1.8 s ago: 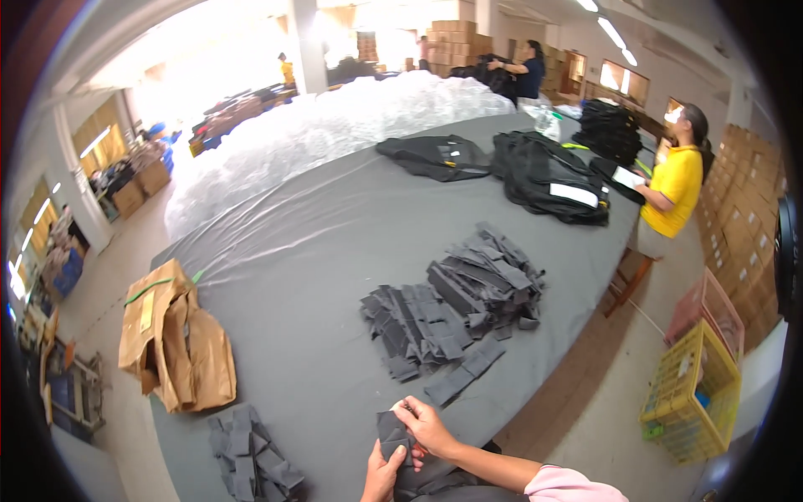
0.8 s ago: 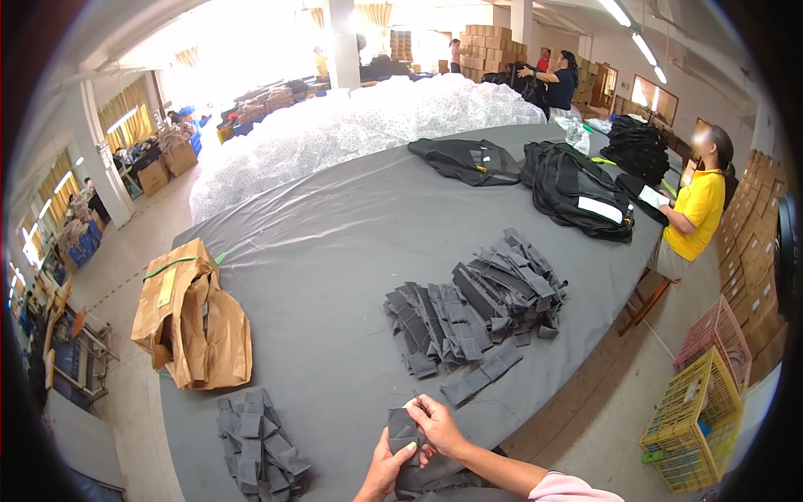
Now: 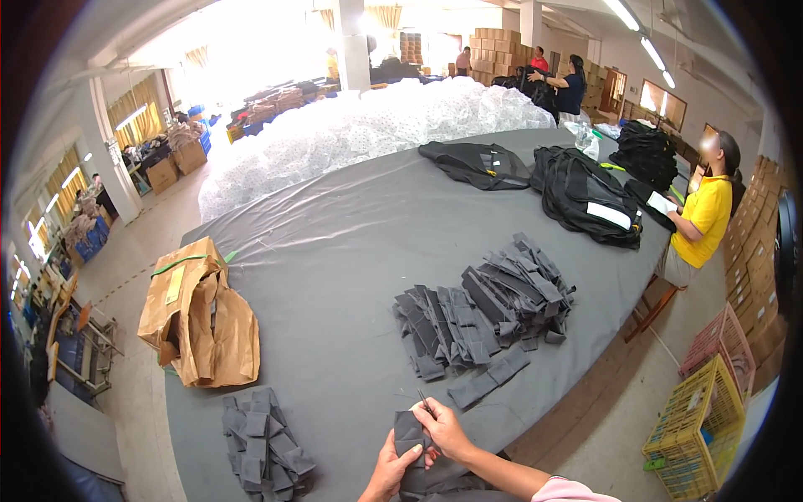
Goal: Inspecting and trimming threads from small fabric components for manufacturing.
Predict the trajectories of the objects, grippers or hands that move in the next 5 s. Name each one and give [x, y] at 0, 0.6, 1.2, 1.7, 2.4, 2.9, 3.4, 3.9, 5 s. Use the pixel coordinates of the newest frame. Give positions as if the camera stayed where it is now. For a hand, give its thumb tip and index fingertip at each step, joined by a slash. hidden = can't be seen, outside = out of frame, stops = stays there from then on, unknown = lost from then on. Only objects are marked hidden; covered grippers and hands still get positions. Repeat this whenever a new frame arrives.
gray fabric strip with loop: [410, 441] [408, 440] [407, 437] [410, 435] [405, 430] [406, 429] [405, 426] [403, 421] [401, 433]
left hand: [422, 447]/[414, 431] [420, 447]/[417, 433] [420, 448]/[417, 432] [423, 447]/[420, 429] [417, 431]/[415, 420] [420, 432]/[418, 419] [421, 428]/[421, 422] [417, 422]/[417, 418] [411, 422]/[405, 408]
right hand: [418, 409]/[415, 415] [414, 410]/[410, 414] [414, 407]/[410, 413] [418, 406]/[411, 409] [410, 399]/[403, 401] [412, 401]/[410, 405] [415, 398]/[410, 402] [420, 394]/[421, 385] [428, 407]/[426, 392]

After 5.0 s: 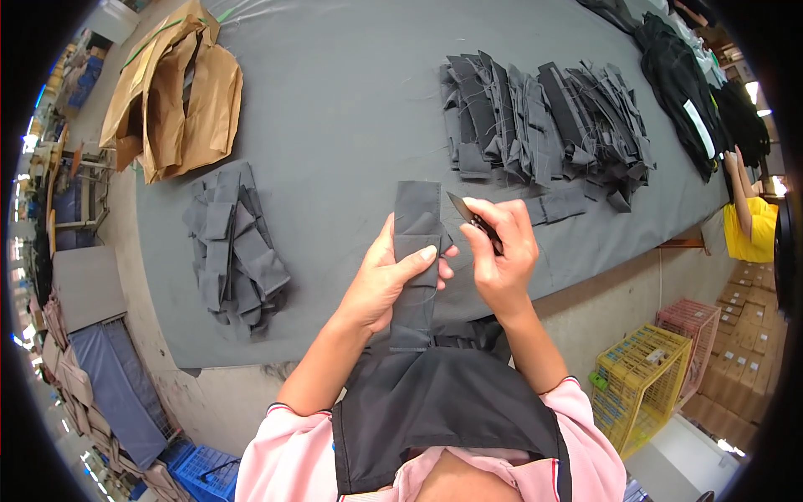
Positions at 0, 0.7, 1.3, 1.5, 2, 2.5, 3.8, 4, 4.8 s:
gray fabric strip with loop: [415, 257] [409, 261] [418, 284] [418, 282] [411, 279] [414, 270] [412, 262] [411, 264] [406, 253]
black thread snips: [477, 222] [467, 264] [441, 272] [441, 260] [435, 279] [442, 247] stops
left hand: [436, 247]/[429, 218] [422, 261]/[410, 224] [427, 282]/[422, 248] [428, 280]/[428, 255] [412, 270]/[414, 257] [420, 268]/[411, 235] [410, 254]/[418, 232] [408, 256]/[415, 231] [401, 247]/[406, 224]
right hand: [465, 227]/[471, 204] [460, 265]/[461, 244] [423, 274]/[428, 251] [424, 268]/[431, 253] [421, 279]/[422, 273] [431, 246]/[418, 242] [429, 258]/[430, 258] [427, 252]/[429, 256] [425, 251]/[429, 251]

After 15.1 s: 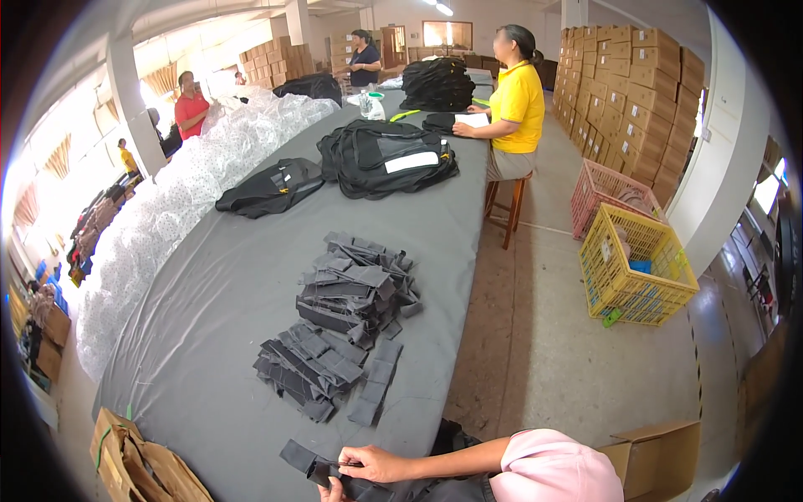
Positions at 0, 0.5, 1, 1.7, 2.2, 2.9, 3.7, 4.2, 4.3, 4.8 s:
gray fabric strip with loop: [326, 472] [328, 471] [338, 473] [342, 476] [309, 471] [326, 477] [318, 479] [338, 477] stops
black thread snips: [351, 464] [355, 466] [360, 463] [365, 464] [355, 459] [352, 466] [344, 474] [346, 482] [348, 481] [351, 473]
left hand: [333, 475]/[330, 465] [335, 476]/[329, 465] [341, 478]/[329, 466] [346, 480]/[337, 469] [298, 478]/[309, 460] [311, 482]/[329, 462] [323, 481]/[316, 469] [348, 480]/[334, 471] stops
right hand: [341, 471]/[346, 466] [344, 472]/[350, 469] [352, 472]/[352, 474] [357, 471]/[360, 472] [350, 469]/[345, 455] [350, 475]/[340, 465] [354, 475]/[339, 467] [359, 480]/[342, 476] [360, 481]/[343, 477] [360, 473]/[346, 468]

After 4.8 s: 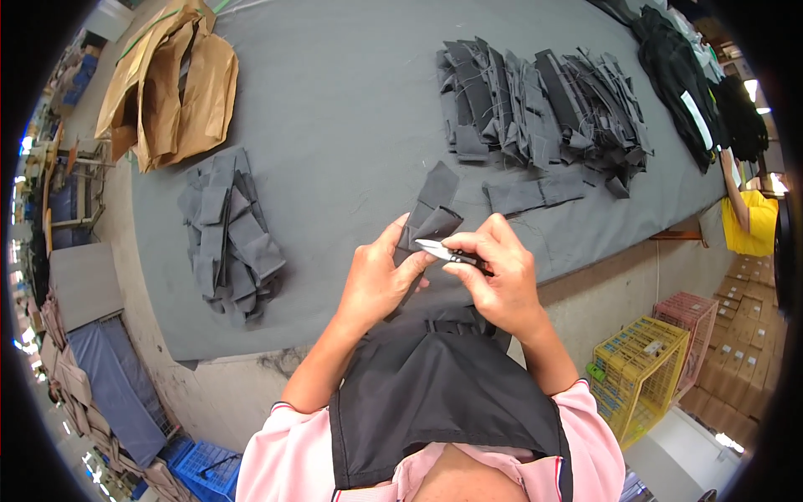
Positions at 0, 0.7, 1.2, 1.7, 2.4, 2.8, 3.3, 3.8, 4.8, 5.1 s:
gray fabric strip with loop: [422, 231] [428, 238] [421, 238] [423, 236] [419, 226] [410, 235] [406, 234] [412, 230] [424, 238] [418, 234]
black thread snips: [450, 255] [461, 238] [450, 246] [455, 246] [453, 246] [457, 264] [477, 235] [473, 223] [477, 237] [472, 242]
left hand: [435, 252]/[419, 219] [433, 255]/[429, 237] [427, 253]/[426, 236] [429, 253]/[428, 236] [423, 249]/[424, 238] [413, 251]/[416, 227] [411, 246]/[415, 230] [416, 247]/[417, 227] [428, 254]/[429, 231] [424, 252]/[421, 225]
right hand: [457, 265]/[456, 245] [445, 245]/[454, 217] [434, 249]/[440, 244] [447, 249]/[435, 230] [438, 249]/[424, 242] [447, 260]/[431, 256] [459, 240]/[476, 212] [469, 231]/[480, 206] [470, 241]/[477, 220] [466, 246]/[475, 226]

